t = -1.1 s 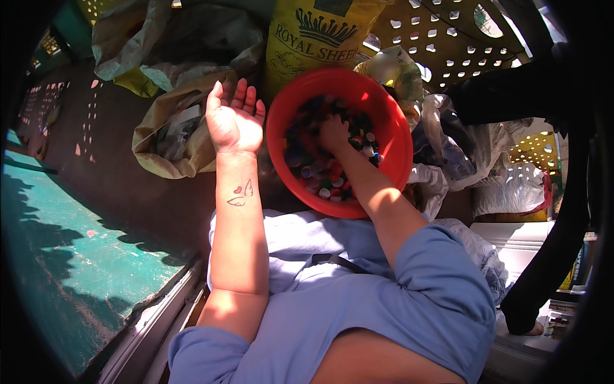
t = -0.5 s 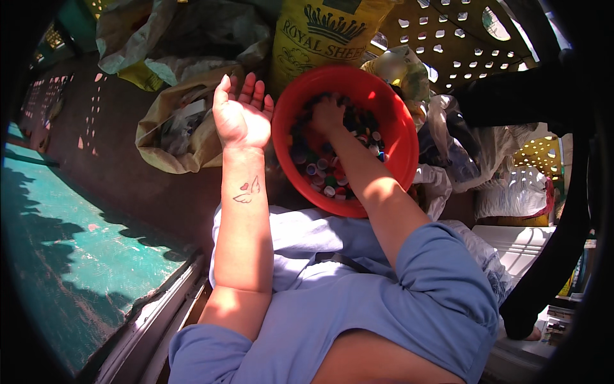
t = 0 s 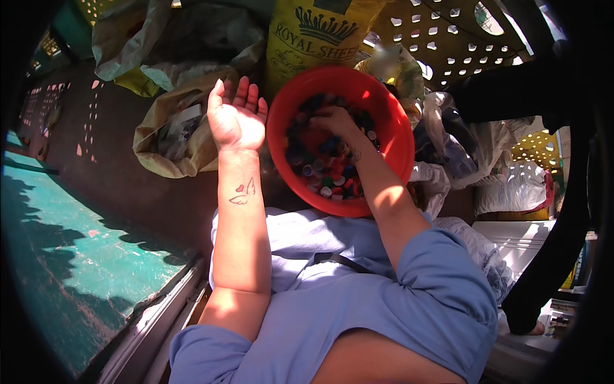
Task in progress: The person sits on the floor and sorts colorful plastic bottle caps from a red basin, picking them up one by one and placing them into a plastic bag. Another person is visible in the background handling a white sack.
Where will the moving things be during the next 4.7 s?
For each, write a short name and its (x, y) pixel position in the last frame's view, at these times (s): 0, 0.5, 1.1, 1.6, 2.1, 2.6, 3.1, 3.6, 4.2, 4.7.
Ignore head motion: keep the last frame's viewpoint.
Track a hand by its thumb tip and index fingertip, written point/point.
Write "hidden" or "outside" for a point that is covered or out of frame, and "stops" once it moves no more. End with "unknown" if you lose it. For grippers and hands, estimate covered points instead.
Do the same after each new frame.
light blue cloth: (499, 276) (499, 276) (499, 276) (499, 276) (499, 276) (499, 276) (499, 276) (491, 285) (498, 290) (475, 291)
left hand: (218, 81)/(229, 80) (223, 79)/(234, 79) (220, 79)/(229, 79) (214, 81)/(225, 79) (213, 82)/(225, 81) (210, 83)/(226, 79) (226, 71)/(268, 63) (263, 84)/(276, 84) (434, 212)/(443, 208) (407, 224)/(415, 221)
right hand: (313, 122)/(316, 116) (405, 77)/(417, 74) (299, 119)/(302, 112) (319, 152)/(314, 138) (321, 160)/(325, 151) outside (424, 143)/(434, 130) (484, 285)/(488, 290) (433, 226)/(435, 202) (404, 262)/(423, 247)

